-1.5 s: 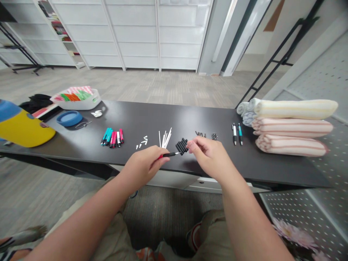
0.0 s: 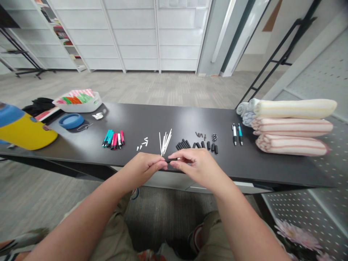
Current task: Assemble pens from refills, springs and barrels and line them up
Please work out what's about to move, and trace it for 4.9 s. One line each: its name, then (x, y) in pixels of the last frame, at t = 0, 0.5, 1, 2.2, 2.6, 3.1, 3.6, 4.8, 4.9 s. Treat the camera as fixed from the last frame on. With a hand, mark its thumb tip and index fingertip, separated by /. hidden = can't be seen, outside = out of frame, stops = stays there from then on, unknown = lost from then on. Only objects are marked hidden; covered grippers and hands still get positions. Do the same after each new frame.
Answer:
red click pen: (164, 160) (170, 156) (175, 153) (174, 155) (174, 154) (171, 152) (170, 151) (174, 158) (173, 157)
black pen front section: (170, 160) (175, 155) (180, 153) (179, 155) (180, 154) (193, 143) (194, 140) (182, 157) (181, 156)
left hand: (165, 163)/(163, 171) (172, 159)/(169, 163) (177, 157)/(171, 158) (177, 159)/(170, 160) (176, 158)/(171, 159) (174, 154)/(174, 157) (173, 152)/(174, 156) (176, 162)/(170, 161) (176, 161)/(170, 160)
right hand: (172, 163)/(169, 162) (177, 157)/(175, 158) (182, 156)/(180, 152) (183, 155)/(180, 156) (183, 157)/(180, 152) (190, 144)/(189, 143) (197, 139)/(195, 139) (181, 160)/(179, 158) (180, 159)/(178, 158)

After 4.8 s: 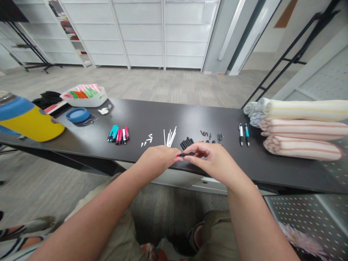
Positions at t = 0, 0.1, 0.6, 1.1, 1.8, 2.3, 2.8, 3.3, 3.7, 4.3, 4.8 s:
right hand: (186, 158)/(184, 156) (185, 156)/(183, 155) (188, 155)/(187, 158) (186, 155)/(188, 162) (186, 158)/(185, 155) (186, 157)/(187, 163) (186, 158)/(188, 164) (186, 161)/(185, 161) (186, 159)/(185, 162) (227, 139)/(225, 137) (224, 141)/(223, 141)

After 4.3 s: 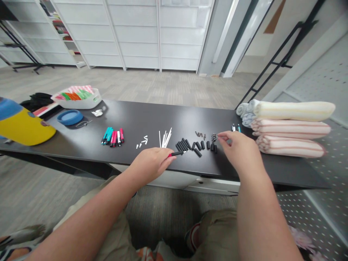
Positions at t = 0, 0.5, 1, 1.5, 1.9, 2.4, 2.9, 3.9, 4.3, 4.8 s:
red click pen: (171, 154) (170, 155) (170, 155) (167, 153) (163, 151) (164, 153) (167, 157) (164, 144) (142, 140) (123, 141)
black pen front section: (178, 153) (177, 154) (177, 154) (174, 152) (171, 150) (171, 152) (174, 157) (172, 147) (150, 153) (140, 158)
small metal pen tip: hidden hidden (214, 141) (216, 137) (184, 146) (178, 151) hidden hidden (155, 161) (143, 162)
left hand: (173, 158)/(172, 156) (174, 159)/(171, 158) (173, 159)/(172, 157) (170, 158)/(168, 155) (166, 155)/(166, 153) (168, 158)/(166, 155) (170, 160)/(168, 158) (164, 151)/(160, 133) (133, 126)/(141, 136) (115, 124)/(118, 146)
right hand: (220, 139)/(219, 137) (218, 141)/(217, 141) (216, 142)/(218, 144) (217, 139)/(219, 142) (186, 147)/(185, 146) (179, 153)/(178, 155) (179, 156)/(184, 165) (179, 148)/(183, 163) (149, 176)/(159, 162) (150, 182)/(158, 167)

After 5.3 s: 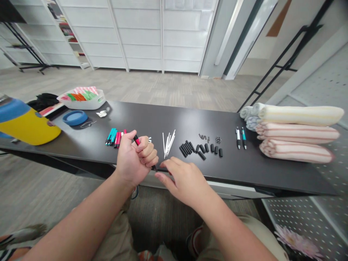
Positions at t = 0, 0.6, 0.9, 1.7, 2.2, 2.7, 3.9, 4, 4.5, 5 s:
red click pen: (140, 146) (137, 144) (145, 144) (226, 125) (234, 134) stops
black pen front section: (154, 167) (153, 163) (159, 164) hidden hidden (234, 141) (232, 143) stops
small metal pen tip: (157, 171) (156, 168) hidden hidden hidden hidden hidden hidden (232, 148) (232, 148)
red pen barrel: (125, 136) (125, 136) (125, 136) (125, 136) (125, 136) (125, 136) (136, 129) (139, 127) (140, 136) (142, 144)
small pen spring: hidden hidden hidden hidden hidden hidden (209, 139) (201, 136) (187, 143) (183, 146)
left hand: (135, 129)/(134, 152) (129, 128)/(134, 151) (131, 126)/(142, 149) (150, 133)/(166, 147) (161, 148)/(160, 157) (132, 137)/(127, 135) (135, 134)/(133, 136) (138, 131)/(138, 134) (146, 140)/(142, 143) (150, 142)/(152, 147)
right hand: (157, 175)/(162, 170) (158, 181)/(165, 178) (159, 174)/(163, 173) (226, 137)/(226, 148) (232, 143)/(235, 153) (234, 142)/(236, 151) (211, 139)/(216, 152) (204, 141)/(210, 155) (189, 148)/(199, 162) (185, 151)/(196, 164)

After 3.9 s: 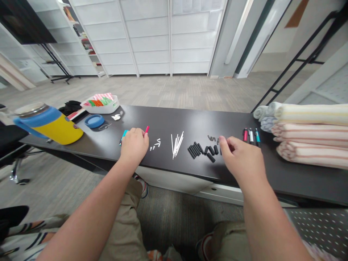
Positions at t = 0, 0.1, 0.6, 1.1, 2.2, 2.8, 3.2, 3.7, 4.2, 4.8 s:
red pen barrel: (146, 130) (150, 129) (150, 137) (153, 144) (161, 142) (162, 135) (133, 128) (151, 141) (154, 138) (170, 151)
small pen spring: (219, 140) (210, 137) (195, 144) (191, 147) hidden hidden hidden hidden hidden hidden
left hand: (146, 135)/(144, 137) (149, 132)/(148, 135) (156, 141)/(152, 144) (159, 142)/(162, 147) (157, 140)/(160, 138) (159, 136)/(164, 132) (146, 128)/(146, 133) (157, 144)/(154, 146) (158, 140)/(155, 143) (179, 153)/(178, 154)
right hand: (220, 140)/(227, 154) (213, 142)/(220, 156) (197, 149)/(208, 163) (193, 152)/(205, 165) (177, 162)/(186, 171) (178, 162)/(186, 171) (177, 162)/(185, 170) (177, 161)/(185, 170) (177, 161)/(185, 170) (183, 154)/(182, 154)

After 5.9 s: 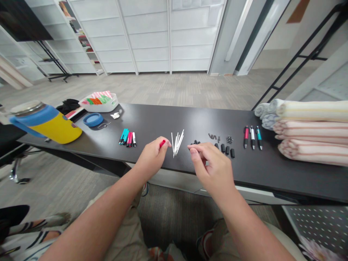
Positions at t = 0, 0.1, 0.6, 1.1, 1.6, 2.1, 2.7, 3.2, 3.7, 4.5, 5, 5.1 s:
red pen barrel: (162, 144) (163, 144) (157, 143) (155, 143) (153, 142) (153, 142) (155, 144) (165, 150) (173, 158) stops
white pen refill: (172, 141) (172, 141) (172, 141) (171, 142) (170, 146) (167, 150) (165, 157) (179, 154) (179, 159) (177, 163) stops
left hand: (168, 143)/(170, 148) (167, 144)/(170, 148) (164, 141)/(167, 143) (162, 141)/(165, 144) (160, 141)/(163, 144) (161, 141)/(163, 144) (162, 142)/(165, 146) (167, 150)/(170, 153) (175, 157)/(178, 161) (176, 162)/(178, 166) (178, 161)/(180, 164) (179, 161)/(179, 165)
right hand: (192, 152)/(187, 152) (188, 154)/(184, 154) (175, 162)/(175, 158) (172, 158)/(173, 152) (167, 164)/(171, 157) (171, 171)/(169, 161) (176, 168)/(171, 166) (194, 161)/(192, 161) (185, 161)/(181, 163) (184, 166)/(181, 167) stops

